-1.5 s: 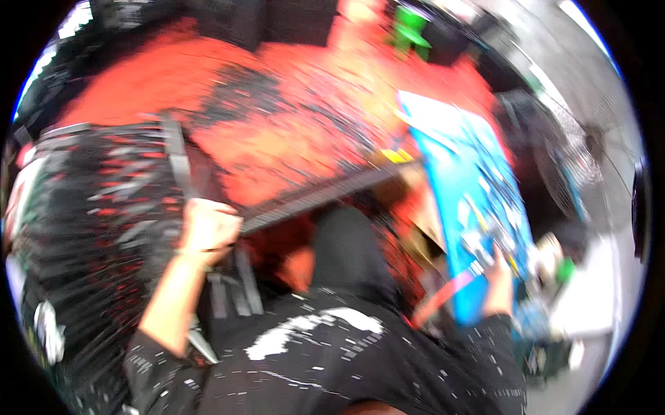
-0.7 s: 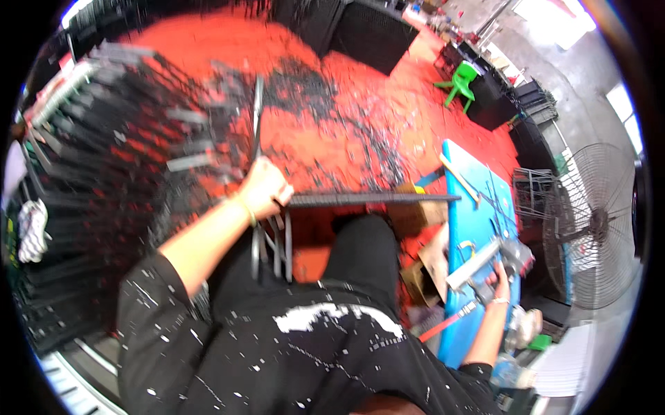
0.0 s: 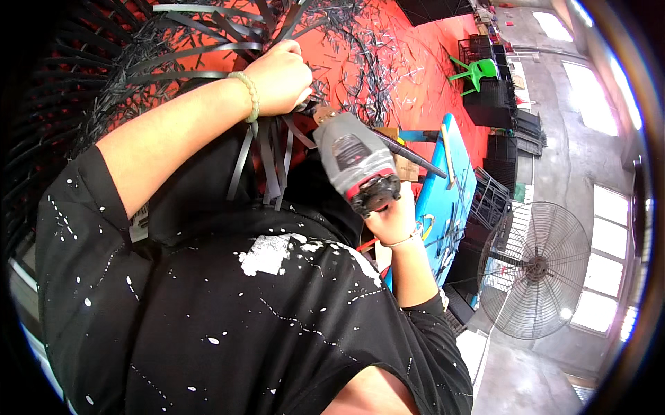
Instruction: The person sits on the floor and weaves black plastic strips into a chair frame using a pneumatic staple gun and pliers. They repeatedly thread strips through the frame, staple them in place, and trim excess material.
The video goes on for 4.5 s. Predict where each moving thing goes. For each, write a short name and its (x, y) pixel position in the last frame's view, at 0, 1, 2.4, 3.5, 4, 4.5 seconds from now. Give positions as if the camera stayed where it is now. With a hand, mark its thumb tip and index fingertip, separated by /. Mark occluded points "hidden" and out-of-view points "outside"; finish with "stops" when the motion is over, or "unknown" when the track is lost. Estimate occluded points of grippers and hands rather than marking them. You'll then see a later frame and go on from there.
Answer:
black woven chair frame: (310, 104) (296, 98) (300, 118) (300, 113) stops
grey pneumatic staple gun: (353, 158) (336, 147) (415, 267) hidden hidden hidden
yellow-handled pliers: (426, 224) (426, 224) (426, 224) (415, 169) (331, 131) (328, 133)
left hand: (306, 93)/(286, 92) (304, 87)/(284, 87) (260, 117)/(267, 110) (267, 148)/(280, 110) stops
right hand: (354, 199)/(364, 164) (334, 193)/(348, 155) (423, 274)/(421, 290) (410, 191)/(430, 168) (353, 150)/(355, 114) (346, 150)/(347, 123)

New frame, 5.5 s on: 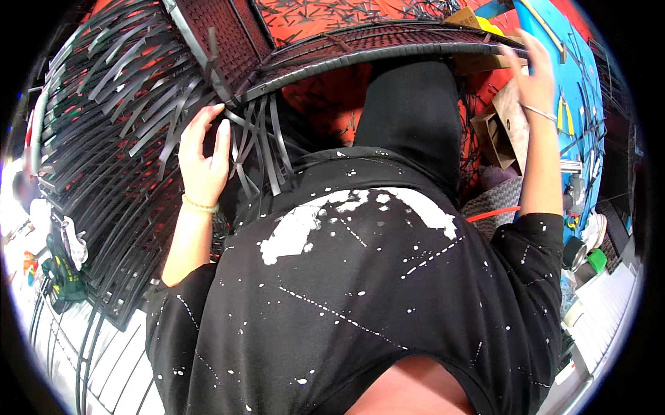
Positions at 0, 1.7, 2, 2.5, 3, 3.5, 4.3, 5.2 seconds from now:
black woven chair frame: (272, 71) (287, 89) (277, 98) (288, 105) (276, 109) (278, 110) (282, 112) (265, 104)
left hand: (227, 123)/(219, 106) (234, 73)/(249, 114) (225, 74)/(230, 132) (248, 77)/(269, 107) (264, 189)/(254, 160) (262, 186)/(258, 159) (258, 145)/(262, 158) (205, 116)/(217, 156)
right hand: (504, 54)/(519, 37) (283, 70)/(318, 74) (278, 76)/(312, 80) (280, 84)/(311, 85) (278, 85)/(304, 81) (291, 89)/(301, 86) (285, 89)/(314, 90) (272, 93)/(293, 91)

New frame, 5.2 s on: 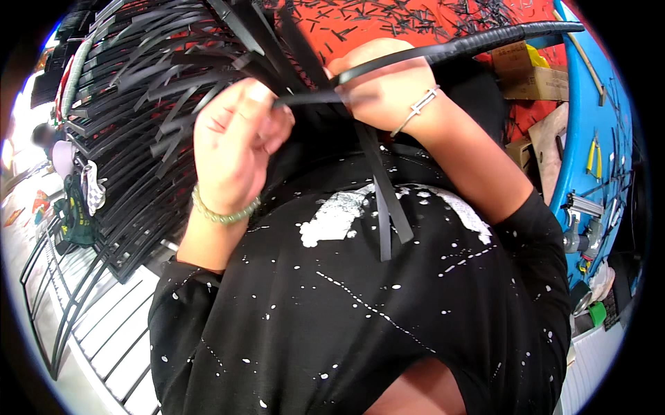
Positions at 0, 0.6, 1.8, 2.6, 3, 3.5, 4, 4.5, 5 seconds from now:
black woven chair frame: (317, 88) (314, 98) (326, 94) (326, 85) (331, 85) (333, 87) (332, 85) (329, 86) (326, 87)
left hand: (260, 85)/(264, 129) (263, 146)/(259, 124) (317, 122)/(313, 107) (325, 108)/(321, 89) (325, 105)/(327, 84) (331, 107)/(332, 94) (324, 102)/(317, 86) (322, 112)/(325, 91) (314, 113)/(312, 96)
right hand: (326, 79)/(347, 81) (341, 114)/(339, 96) (367, 131)/(348, 114) (357, 126)/(320, 97) (350, 112)/(340, 96) (351, 109)/(345, 91) (342, 118)/(342, 94) (343, 110)/(337, 101) (347, 108)/(335, 97)

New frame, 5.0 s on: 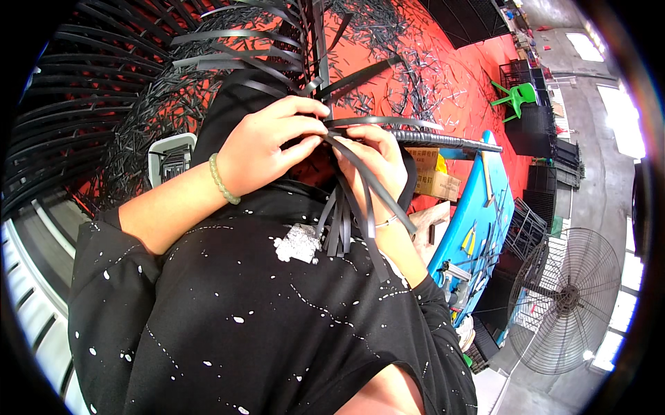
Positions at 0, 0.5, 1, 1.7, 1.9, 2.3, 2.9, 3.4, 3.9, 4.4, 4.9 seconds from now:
black woven chair frame: (335, 127) (335, 128) (341, 127) (346, 119) (352, 110) (355, 106) (357, 113) (360, 118) (358, 120) (356, 118) (352, 117)
left hand: (311, 140)/(322, 127) (313, 150)/(323, 133) (319, 146)/(331, 132) (328, 124)/(337, 110) (332, 115)/(342, 101) (332, 112)/(342, 95) (330, 124)/(347, 110) (335, 124)/(348, 114) (336, 126)/(346, 115) (339, 123)/(346, 111) (336, 120)/(344, 109)
right hand: (334, 150)/(338, 138) (340, 135)/(353, 132) (342, 136)/(356, 127) (355, 137)/(365, 120) (364, 134)/(372, 123) (416, 164)/(380, 134) (382, 111)/(384, 102) (393, 116)/(426, 61) (368, 131)/(380, 121) (369, 125)/(370, 106) (364, 130)/(362, 114)

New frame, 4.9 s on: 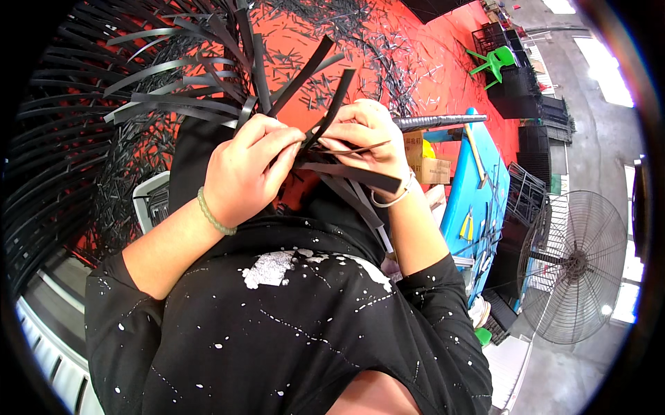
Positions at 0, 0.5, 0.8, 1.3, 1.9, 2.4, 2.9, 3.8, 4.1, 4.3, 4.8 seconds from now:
black woven chair frame: (310, 140) (307, 143) (307, 147) (279, 154) (279, 150) (279, 149) (279, 149) (278, 149) (284, 147) (287, 150) (293, 147)
left hand: (292, 147)/(297, 135) (287, 151)/(293, 137) (288, 162)/(296, 148) (227, 174)/(191, 120) (238, 188)/(216, 167) (240, 194)/(210, 169) (241, 194)/(211, 175) (238, 195)/(207, 171) (259, 157)/(266, 142) (258, 166)/(264, 144) (273, 166)/(275, 140)
right hand: (326, 149)/(320, 133) (329, 143)/(327, 133) (332, 150)/(325, 139) (334, 145)/(331, 140) (331, 144)/(329, 137) (332, 143)/(332, 138) (330, 144)/(330, 137) (330, 143)/(329, 137) (331, 144)/(335, 140) (332, 144)/(335, 140) (337, 144)/(329, 137)

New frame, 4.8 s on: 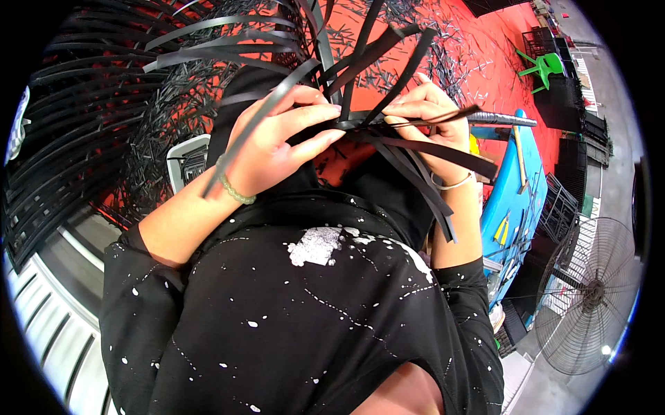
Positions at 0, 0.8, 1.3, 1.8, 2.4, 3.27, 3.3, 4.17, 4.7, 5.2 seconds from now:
black woven chair frame: (351, 119) (347, 115) (350, 111) (372, 108) (363, 111) (363, 108) (361, 108) (358, 109) (362, 111) (364, 110)
left hand: (328, 136)/(334, 109) (303, 105)/(315, 87) (338, 89)/(331, 91) (341, 119)/(361, 108) (333, 111)/(349, 88) (338, 117)/(349, 104) (338, 117)/(350, 102) (335, 121)/(350, 99) (326, 125)/(350, 102) (343, 120)/(353, 102)
right hand: (396, 123)/(389, 115) (393, 115)/(390, 106) (397, 111)/(391, 101) (394, 112)/(389, 101) (383, 118)/(383, 109) (380, 119)/(377, 107) (380, 119)/(377, 107) (386, 116)/(386, 103) (390, 108)/(389, 100) (388, 114)/(385, 103)

